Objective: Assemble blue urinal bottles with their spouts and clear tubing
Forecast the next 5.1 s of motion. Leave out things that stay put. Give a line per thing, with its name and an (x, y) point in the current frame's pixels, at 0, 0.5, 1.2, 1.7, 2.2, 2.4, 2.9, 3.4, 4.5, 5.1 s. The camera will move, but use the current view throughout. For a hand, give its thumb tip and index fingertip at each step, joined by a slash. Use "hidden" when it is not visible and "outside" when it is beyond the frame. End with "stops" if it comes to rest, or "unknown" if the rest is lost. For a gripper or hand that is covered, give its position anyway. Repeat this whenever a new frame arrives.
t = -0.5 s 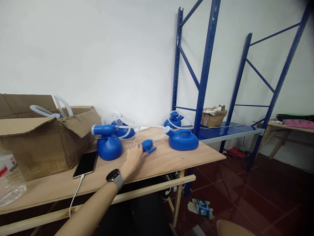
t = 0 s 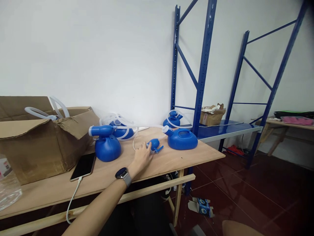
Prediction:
blue spout with handle: (154, 144) (146, 136) (155, 109) (168, 135) (166, 128) (165, 129) (161, 124) (148, 121) stops
blue urinal bottle: (182, 140) (182, 140) (175, 143) (170, 149) (167, 150) (167, 151) (158, 138) (150, 132) (154, 127) (154, 127)
blue urinal bottle: (108, 149) (108, 149) (108, 149) (108, 149) (108, 149) (108, 149) (106, 148) (107, 147) (125, 149) (161, 155)
blue spout with handle: (102, 131) (102, 131) (102, 131) (102, 131) (102, 131) (102, 131) (101, 131) (102, 131) (122, 122) (156, 133)
clear corrugated tube: (152, 127) (150, 126) (162, 97) (246, 137) (188, 122) (187, 124) (180, 124) (171, 124) (176, 120) (176, 120)
clear corrugated tube: (124, 130) (124, 130) (124, 130) (124, 130) (124, 130) (124, 130) (122, 130) (123, 129) (148, 123) (185, 135)
translucent white lid with strap: (90, 131) (90, 131) (90, 131) (90, 131) (90, 131) (90, 131) (89, 131) (90, 131) (101, 118) (143, 130)
white plastic ring: (92, 131) (92, 131) (92, 131) (92, 131) (92, 131) (92, 131) (90, 131) (91, 131) (104, 118) (145, 130)
left hand: (150, 153)/(150, 143) (141, 142)/(146, 135) (144, 121)/(156, 116) (158, 143)/(167, 142) (158, 137)/(167, 131) (156, 141)/(169, 134) (116, 152)/(116, 144) (118, 146)/(112, 138) (136, 141)/(133, 135) (164, 149)/(163, 142)

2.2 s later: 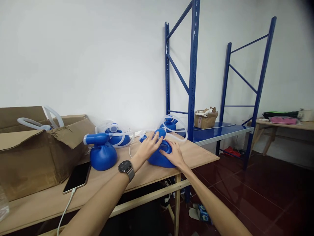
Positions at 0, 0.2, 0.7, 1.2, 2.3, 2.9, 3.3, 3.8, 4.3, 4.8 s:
blue spout with handle: (160, 134) (159, 136) (156, 130) (144, 127) stops
blue urinal bottle: (162, 156) (162, 158) (154, 145) (146, 138) (145, 135) stops
blue urinal bottle: (104, 157) (104, 157) (101, 157) (102, 156) (119, 158) (155, 162) stops
blue spout with handle: (98, 139) (98, 139) (96, 140) (98, 140) (117, 130) (151, 139) (151, 139) (152, 142) (156, 141) (153, 142)
clear corrugated tube: (181, 128) (180, 130) (175, 129) (166, 129) (168, 126) stops
clear corrugated tube: (120, 136) (120, 136) (117, 138) (118, 137) (140, 131) (177, 140) (176, 139) stops
translucent white lid with strap: (85, 140) (85, 140) (84, 141) (85, 140) (96, 128) (138, 138) (138, 138) (139, 143) (144, 142) (141, 142)
white plastic ring: (86, 140) (86, 140) (85, 141) (86, 140) (98, 128) (140, 138) (141, 139) (142, 143) (146, 142) (143, 142)
left hand: (154, 143)/(162, 137) (151, 147)/(163, 140) (111, 161)/(112, 152) (114, 154)/(108, 146) (131, 148)/(128, 142) (160, 155)/(159, 149) (144, 145)/(139, 141) (145, 149)/(141, 140) unknown
right hand: (161, 150)/(164, 140) (161, 150)/(165, 139) (158, 142)/(162, 135) (140, 146)/(144, 138) (155, 147)/(153, 134) (158, 140)/(158, 135) (159, 139)/(158, 137) (153, 143)/(155, 139) (156, 142)/(158, 136) (153, 143)/(157, 136)

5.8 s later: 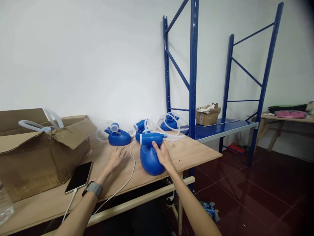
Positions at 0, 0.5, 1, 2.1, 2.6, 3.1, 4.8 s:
blue spout with handle: (152, 139) (152, 142) (154, 142) (116, 150) (119, 164) (118, 166) (98, 159)
clear corrugated tube: (174, 136) (169, 136) (170, 137) (154, 138) (145, 145) (149, 143) (159, 135)
translucent white lid with strap: (127, 150) (114, 159) (114, 159) (114, 159) (114, 159) (114, 159) hidden
white plastic ring: (141, 139) (141, 144) (120, 152) hidden hidden hidden (122, 156)
left hand: (127, 147)/(126, 147) (146, 147)/(141, 150) (128, 154)/(121, 157) (115, 150)/(107, 145) (119, 170)/(108, 162) (117, 172)/(106, 165) (100, 159)/(90, 161)
right hand: (153, 141)/(156, 135) (154, 140)/(156, 133) (158, 138)/(155, 137) (145, 148)/(149, 141) (137, 153)/(135, 157) (139, 151)/(139, 157) (164, 125)/(163, 129)

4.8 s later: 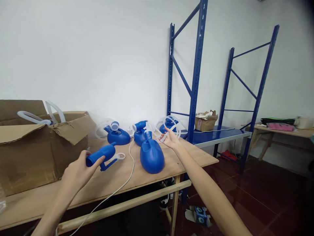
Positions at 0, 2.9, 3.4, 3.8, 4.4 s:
blue urinal bottle: (152, 157) hidden (159, 160) stops
blue spout with handle: (102, 155) (112, 155) stops

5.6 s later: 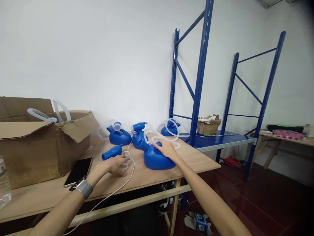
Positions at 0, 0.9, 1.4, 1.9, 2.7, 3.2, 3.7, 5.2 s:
blue urinal bottle: (159, 157) (154, 155) (154, 154) (154, 154) (154, 153) (152, 155) stops
white plastic ring: hidden (125, 166) (122, 166) (122, 173) (116, 167) (134, 143) stops
right hand: (153, 142)/(156, 142) (153, 142)/(152, 140) (119, 168)/(119, 166) (118, 181)/(120, 162) (144, 155)/(145, 145) (155, 153)/(158, 149) (154, 151)/(158, 142) (149, 145)/(152, 143)

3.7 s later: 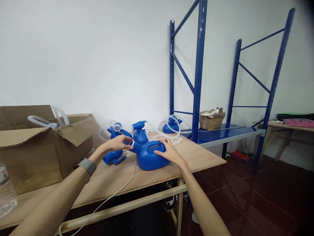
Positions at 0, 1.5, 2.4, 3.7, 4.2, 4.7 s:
blue spout with handle: (113, 156) (114, 154) (97, 159) (109, 164) (110, 169) (118, 182)
white plastic ring: (127, 153) (127, 153) (127, 153) (120, 155) (125, 161) (136, 170)
left hand: (134, 148)/(134, 142) (119, 149)/(113, 143) (98, 156)/(90, 147) (115, 167)/(112, 156) (116, 172)/(116, 159) (118, 190)/(124, 171)
right hand: (154, 150)/(158, 141) (149, 144)/(153, 142) (124, 159)/(121, 157) (120, 154)/(117, 149) (116, 166)/(118, 154) (125, 171)/(127, 159)

